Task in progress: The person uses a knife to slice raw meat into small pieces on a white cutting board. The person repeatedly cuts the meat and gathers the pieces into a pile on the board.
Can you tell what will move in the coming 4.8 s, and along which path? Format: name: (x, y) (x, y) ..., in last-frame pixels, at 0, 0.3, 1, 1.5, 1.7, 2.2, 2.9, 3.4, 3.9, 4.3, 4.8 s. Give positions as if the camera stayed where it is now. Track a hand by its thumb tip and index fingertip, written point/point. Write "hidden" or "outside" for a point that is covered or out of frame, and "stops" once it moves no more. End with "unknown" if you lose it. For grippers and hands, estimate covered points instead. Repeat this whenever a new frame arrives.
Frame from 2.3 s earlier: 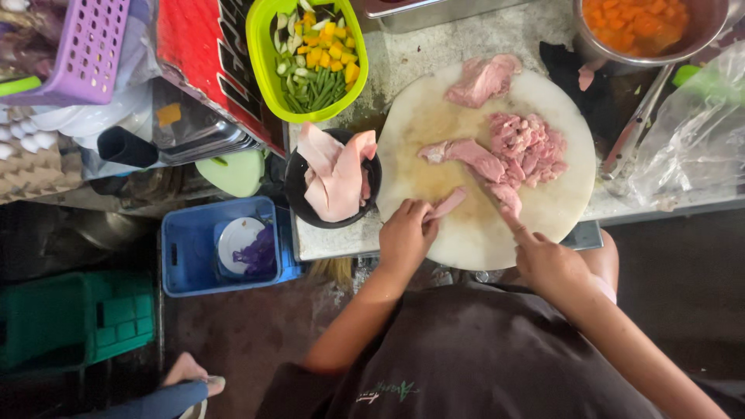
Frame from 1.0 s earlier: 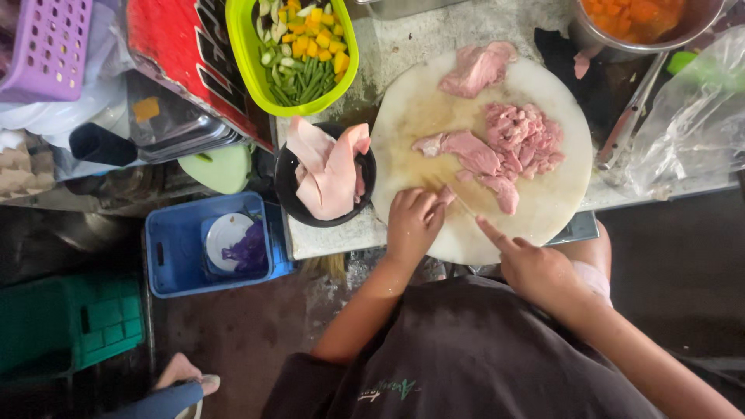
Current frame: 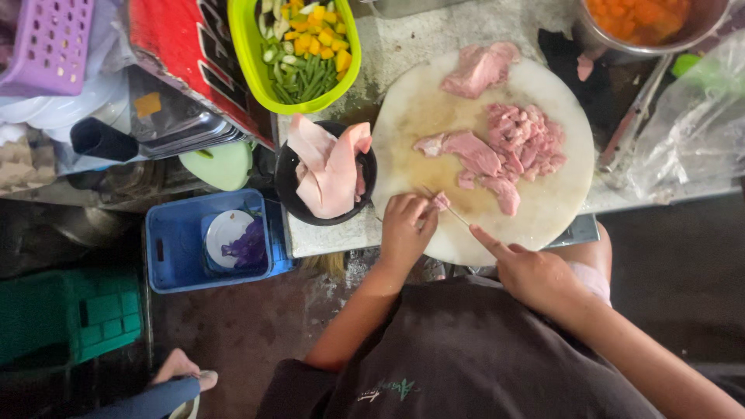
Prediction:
kitchen knife: (468, 226) (449, 212) (460, 224) (470, 212) (513, 199) (562, 196) (498, 199) (471, 205) (458, 193) (487, 208) (455, 204)
thin strip of raw meat: (439, 203) (434, 197) (432, 202) (425, 210) (449, 189) hidden hidden hidden hidden hidden hidden
short strip of raw meat: (505, 194) (505, 194) (505, 194) (505, 194) (508, 194) (516, 195) (439, 195) (455, 193) (455, 187) (455, 195) (447, 194)
left hand: (435, 210)/(429, 204) (432, 208)/(429, 203) (429, 213)/(422, 209) (431, 214)/(424, 209) (452, 194)/(449, 188) (507, 191)/(502, 181) (431, 199)/(423, 204) (455, 199)/(451, 188) (456, 201)/(450, 195) (453, 205)/(447, 196) (449, 206)/(444, 200)
right hand: (502, 266)/(477, 221) (485, 257)/(454, 211) (500, 260)/(467, 223) (494, 238)/(475, 198) (532, 239)/(529, 193) (562, 233)/(575, 181) (514, 228)/(510, 185) (497, 253)/(485, 205) (488, 238)/(469, 192) (510, 255)/(501, 210) (486, 243)/(460, 199)

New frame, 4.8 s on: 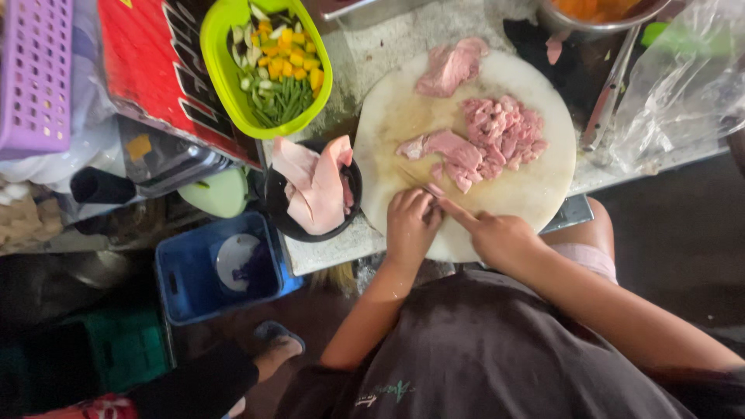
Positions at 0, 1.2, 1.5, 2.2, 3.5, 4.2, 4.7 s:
kitchen knife: (443, 203) (450, 206) (455, 216) (469, 213) (434, 211) (406, 213) (500, 204)
short strip of raw meat: (433, 194) (425, 199) (423, 205) (412, 212) (409, 212) (398, 206) hidden
left hand: (437, 205)/(431, 200) (429, 211)/(424, 202) (423, 211)/(418, 203) (418, 218)/(408, 204) (418, 218)/(410, 213) (411, 224)/(403, 219) (425, 190)/(428, 182)
right hand: (478, 238)/(447, 197) (477, 232)/(453, 195) (489, 251)/(465, 209) (490, 243)/(468, 201) (463, 234)/(439, 197) (452, 243)/(416, 211) (523, 241)/(512, 194)

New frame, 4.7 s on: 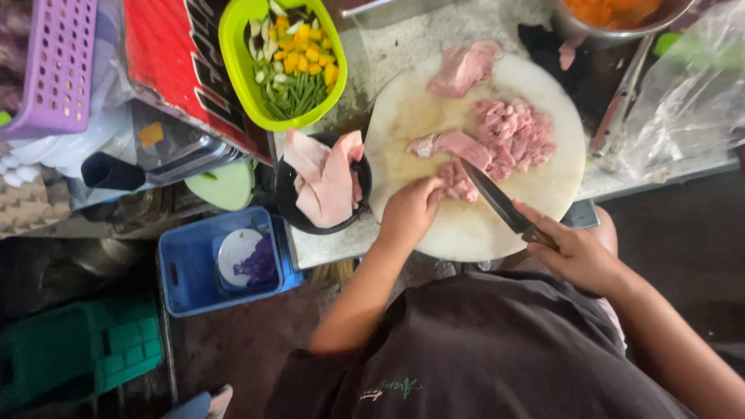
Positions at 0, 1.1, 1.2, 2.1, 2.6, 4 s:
kitchen knife: (510, 212) (515, 191) (508, 189) (496, 189) (454, 200) (468, 218)
thick piece of raw meat: (455, 144) (452, 164) (442, 176) (443, 175) (443, 169) (464, 150)
left hand: (438, 193)/(440, 185) (456, 165)/(452, 168) (444, 201)/(437, 177) (424, 221)/(420, 204) (432, 197)/(425, 191) (445, 223)/(446, 215)
right hand: (531, 249)/(522, 203) (526, 217)/(516, 175) (524, 220)/(514, 174) (507, 225)/(504, 188) (491, 237)/(460, 199) (495, 259)/(478, 210)

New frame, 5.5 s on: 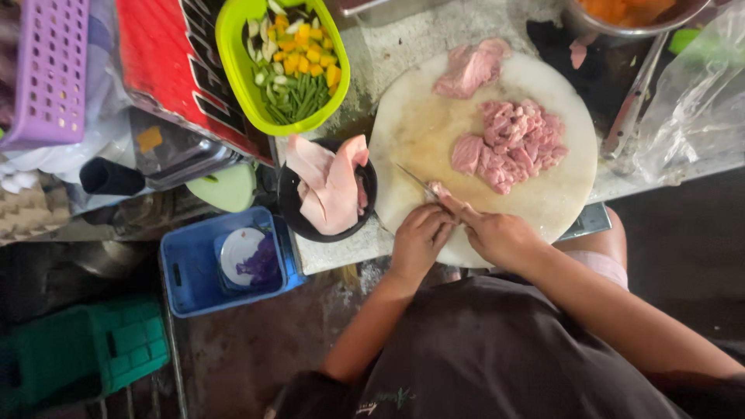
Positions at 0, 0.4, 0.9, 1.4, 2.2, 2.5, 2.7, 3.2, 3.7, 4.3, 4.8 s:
kitchen knife: (448, 201) (474, 226) (490, 199) (476, 219) (488, 211) (465, 229) (454, 219) (481, 217) (437, 218) (458, 236) (527, 201)
left hand: (454, 224)/(450, 217) (448, 221)/(445, 213) (449, 212)/(448, 202) (458, 217)/(450, 207) (452, 223)/(440, 209) (443, 222)/(436, 217) (440, 221)/(435, 214) (435, 226)/(430, 218) (434, 224)/(428, 219) (433, 227)/(427, 221) (457, 193)/(450, 180)
right hand: (469, 232)/(449, 190) (502, 261)/(486, 217) (506, 229)/(496, 188) (512, 261)/(484, 216) (514, 255)/(501, 212) (511, 269)/(474, 226) (495, 257)/(459, 217) (503, 254)/(485, 212) (476, 256)/(442, 217) (492, 270)/(465, 227) (540, 242)/(540, 196)

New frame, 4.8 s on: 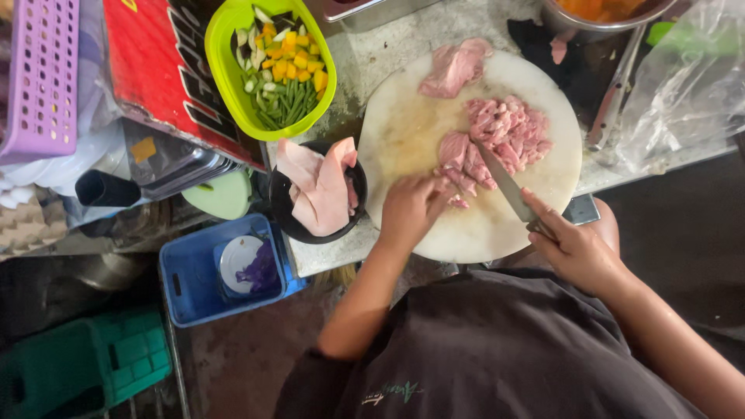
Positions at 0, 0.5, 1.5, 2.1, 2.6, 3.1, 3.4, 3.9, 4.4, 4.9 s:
kitchen knife: (517, 200) (479, 255) (477, 219) (501, 200) (503, 213) (530, 192) (522, 189) (456, 216) (440, 205) (465, 222)
small fatty slice of raw meat: (460, 180) (460, 180) (462, 165) (444, 211) (447, 206) (461, 195) (444, 197) (436, 204) (433, 201) (429, 209)
left hand: (448, 195)/(441, 182) (444, 164)/(439, 159) (473, 173)/(465, 160) (423, 232)/(428, 218) (449, 190)/(449, 181) (472, 199)/(461, 194) (445, 216)/(448, 208) (440, 214)/(434, 210) (436, 217)/(432, 213) (430, 214)/(422, 212)
right hand: (531, 240)/(530, 194) (523, 288)/(483, 244) (505, 253)/(482, 211) (527, 236)/(512, 194) (523, 242)/(516, 197) (541, 227)/(541, 181) (536, 229)/(533, 180) (493, 256)/(465, 216) (473, 239)/(444, 202) (499, 257)/(475, 218)

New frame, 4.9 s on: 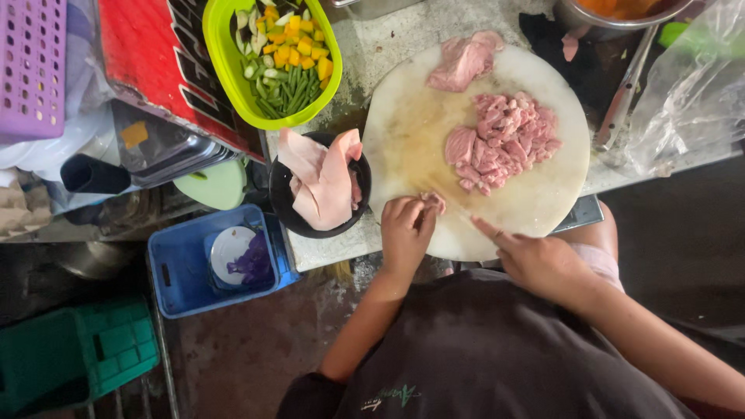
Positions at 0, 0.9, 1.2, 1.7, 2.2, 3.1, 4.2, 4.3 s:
kitchen knife: (469, 216) (464, 217) (447, 216) (480, 210) (433, 221) (465, 224) (481, 233) (494, 220)
small fatty slice of raw meat: (433, 203) (428, 205) (425, 200) (423, 216) (426, 213) (432, 209) hidden hidden
left hand: (434, 208)/(426, 205) (429, 213)/(422, 209) (427, 211)/(421, 212) (428, 230)/(415, 221) (429, 228)/(420, 227) (438, 218)/(432, 213) (467, 141)/(475, 133) (448, 130)/(461, 115)
right hand: (503, 254)/(480, 213) (497, 254)/(476, 213) (477, 247)/(451, 210) (503, 245)/(487, 203) (472, 257)/(444, 219) (502, 261)/(475, 217) (508, 266)/(482, 224) (514, 245)/(498, 210)

